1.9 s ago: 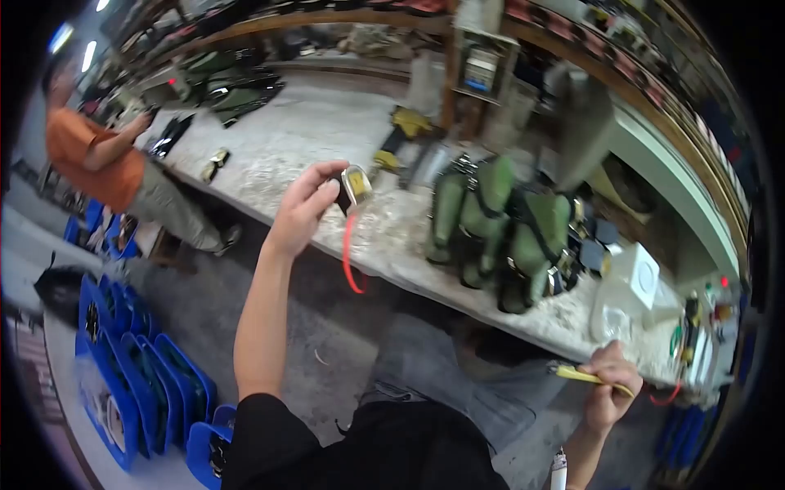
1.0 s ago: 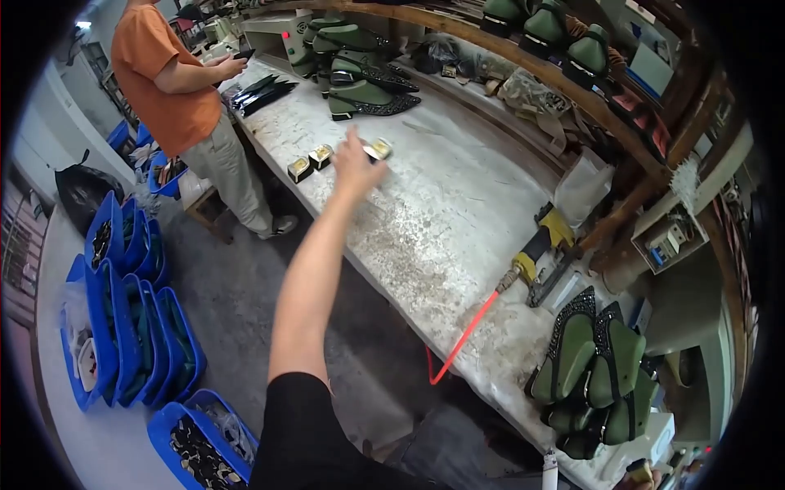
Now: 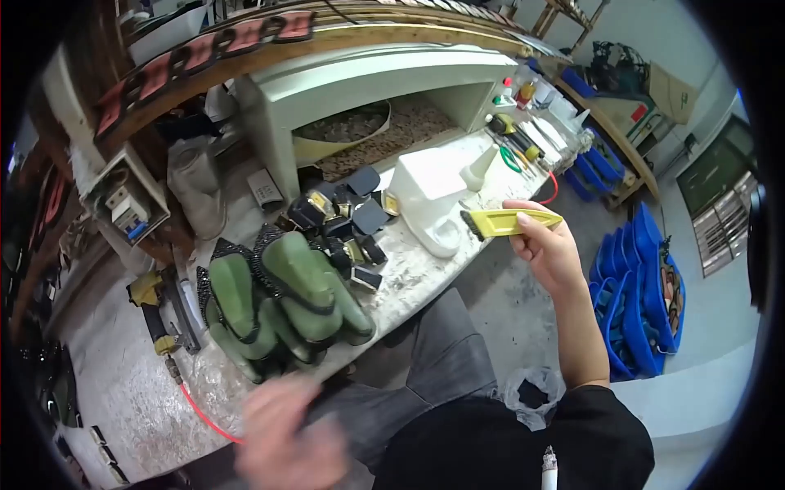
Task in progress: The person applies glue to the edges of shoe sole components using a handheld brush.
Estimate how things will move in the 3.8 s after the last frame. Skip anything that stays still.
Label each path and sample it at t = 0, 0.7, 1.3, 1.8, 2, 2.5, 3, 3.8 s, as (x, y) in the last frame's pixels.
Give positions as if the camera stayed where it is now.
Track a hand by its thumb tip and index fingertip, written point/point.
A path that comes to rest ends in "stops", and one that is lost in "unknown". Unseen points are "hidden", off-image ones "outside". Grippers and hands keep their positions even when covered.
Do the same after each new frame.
yellow glue brush: (509, 222) (454, 221) (461, 231) (463, 246) (526, 235) (526, 296) (549, 304) (531, 302)
black and gold shoe heel: (369, 218) (411, 206) (434, 311) (433, 309) (429, 295) (502, 280) (494, 288) (510, 291)
left hand: (325, 418)/(314, 390) (408, 232)/(391, 203) (412, 343)/(398, 315) (424, 348)/(401, 306) (434, 330)/(403, 294) (476, 309)/(485, 315) (469, 318)/(479, 326) (482, 338)/(461, 294)
right hand: (524, 214)/(504, 200) (458, 219)/(449, 216) (473, 226)/(466, 222) (470, 244)/(462, 238) (531, 234)/(522, 224) (533, 299)/(527, 282) (537, 314)/(536, 296) (549, 304)/(552, 305)

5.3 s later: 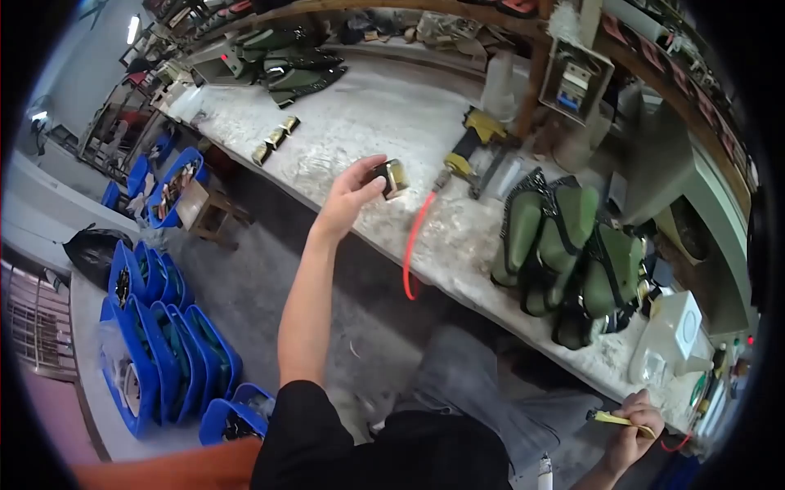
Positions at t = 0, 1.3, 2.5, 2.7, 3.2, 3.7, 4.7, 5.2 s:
yellow glue brush: (617, 420) hidden (665, 405) (661, 390) (656, 384) (656, 396) (637, 458) (627, 459)
black and gold shoe heel: (390, 179) (306, 117) hidden hidden (302, 125) stops
black and gold shoe heel: hidden hidden (638, 273) (647, 277) (592, 404) (581, 412) (617, 424) (605, 423)
left hand: (376, 192)/(384, 164) (302, 122)/(293, 100) (638, 266)/(636, 261) (647, 270)/(651, 263) (586, 424)/(609, 380) (583, 422)/(592, 398) (612, 434)/(632, 433) (602, 427)/(616, 440)
right hand: (620, 425)/(622, 419) (691, 356)/(670, 355) (668, 408)/(669, 398) (662, 394)/(662, 385) (658, 386)/(657, 380) (650, 405)/(652, 397) (634, 468)/(647, 455) (624, 463)/(636, 451)

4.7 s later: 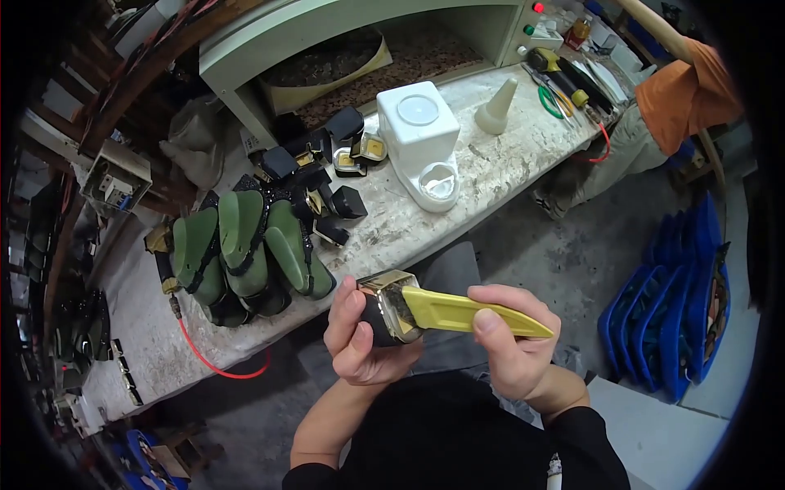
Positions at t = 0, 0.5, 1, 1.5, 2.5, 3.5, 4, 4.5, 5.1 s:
yellow glue brush: (466, 314) (447, 332) (437, 397) (362, 410) (263, 425) (276, 265) hidden hidden (457, 156)
black and gold shoe heel: (391, 309) (368, 328) (339, 340) (297, 370) (257, 401) (151, 326) (97, 324) (102, 328) (107, 328)
left hand: (416, 311)/(374, 329) (385, 325)/(357, 361) (365, 340)/(311, 366) (325, 393)/(243, 376) (250, 449)/(226, 363) (155, 343)/(141, 334) (100, 328)/(84, 338) (104, 337)/(86, 334) (130, 399)/(105, 390)
right hand: (486, 320)/(480, 293) (456, 334)/(446, 313) (439, 382)/(423, 377) (365, 402)/(345, 412) (296, 440)/(284, 452) (276, 260)/(270, 240) (273, 142)/(267, 185) (223, 129)/(231, 206) (484, 166)/(444, 118)

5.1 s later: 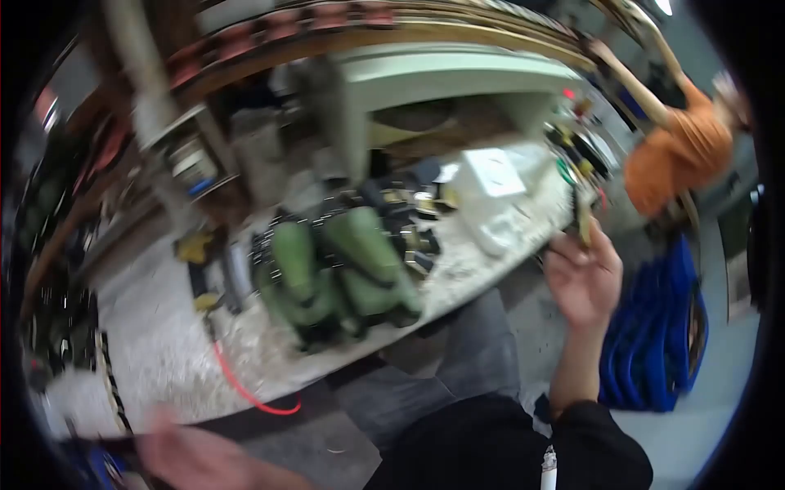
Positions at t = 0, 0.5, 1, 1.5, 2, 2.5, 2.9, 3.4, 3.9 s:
yellow glue brush: (584, 223) (580, 235) (583, 251) (569, 277) (579, 294) (564, 315) (577, 354) (551, 382) (501, 410)
black and gold shoe heel: hidden (452, 238) (484, 263) (476, 266) (524, 299) (520, 311) (512, 322) (470, 381) (424, 423)
left hand: (202, 439)/(161, 425) (446, 257)/(445, 226) (480, 282)/(491, 260) (475, 284)/(470, 261) (516, 311)/(522, 294) (513, 328)/(540, 348) (504, 337)/(514, 353) (478, 403)/(450, 384) (430, 463)/(401, 396)
right hand: (596, 229)/(582, 201) (592, 234)/(580, 219) (584, 259)/(587, 244) (574, 292)/(578, 288) (586, 300)/(585, 281) (570, 320)/(570, 301) (568, 323)/(572, 310) (549, 368)/(552, 375) (527, 407)/(523, 420)

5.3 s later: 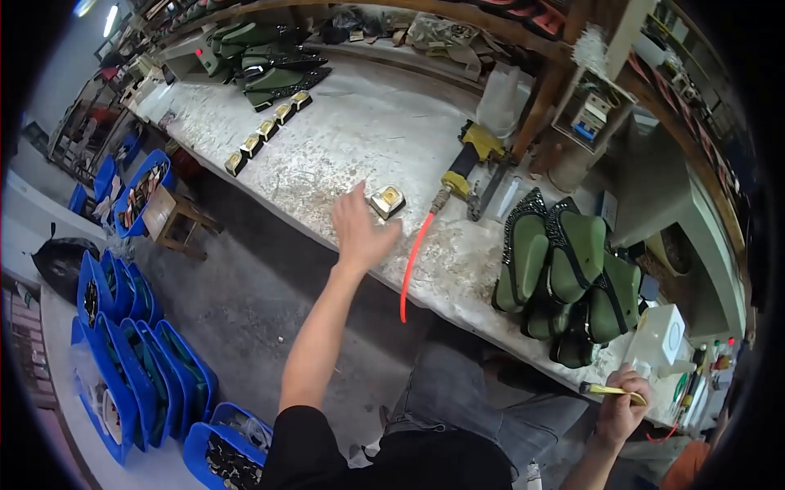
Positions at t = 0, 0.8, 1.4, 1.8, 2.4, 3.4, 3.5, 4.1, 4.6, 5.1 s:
yellow glue brush: (611, 391) (662, 384) (672, 410) (656, 391) (653, 396) (649, 390) (651, 393) (673, 430) (644, 452) (641, 459)
black and gold shoe heel: (386, 202) (247, 169) (238, 181) stops
black and gold shoe heel: hidden hidden hidden (593, 346) (605, 385) (566, 417) (568, 418) (586, 410) (627, 428) (627, 428)
left hand: (383, 218)/(362, 185) (246, 175)/(226, 177) (636, 389)/(657, 368) (588, 368)/(599, 353) (600, 393)/(618, 375) (555, 439)/(574, 401) (558, 439)/(576, 402) (577, 430)/(593, 396) (616, 437)/(640, 434) (616, 438)/(633, 448)
right hand: (622, 398)/(622, 390) (668, 395)/(672, 383) (677, 413)/(676, 406) (659, 396)/(656, 390) (652, 398)/(649, 392) (656, 389)/(654, 382) (655, 396)/(654, 390) (671, 436)/(676, 425) (643, 463)/(654, 450) (637, 466)/(650, 455)

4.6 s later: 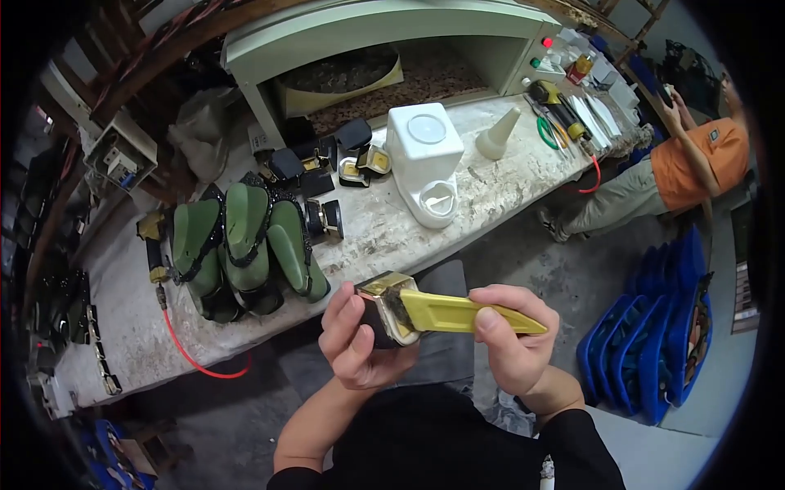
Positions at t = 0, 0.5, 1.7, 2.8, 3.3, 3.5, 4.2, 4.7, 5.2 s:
yellow glue brush: (461, 314) (447, 339) (257, 446) (226, 422) (229, 309) (222, 268) (293, 187) (450, 134) (504, 178)
black and gold shoe heel: (389, 311) (361, 327) (224, 401) (187, 410) (126, 328) (123, 330) (88, 366) (90, 366) (98, 368)
left hand: (410, 319)/(374, 327) (387, 333)/(359, 366) (254, 426)/(181, 367) (180, 435)/(174, 375) (122, 340)/(118, 323) (130, 343)/(113, 334) (97, 368)/(81, 371) (77, 368)/(67, 370) (378, 193)/(372, 156)
right hand: (487, 322)/(482, 295) (462, 345)/(454, 325) (282, 427)/(254, 437) (232, 412)/(227, 417) (228, 311)/(231, 287) (221, 268)/(224, 246) (297, 168)/(289, 158) (457, 158)/(430, 135) (525, 179)/(508, 159)

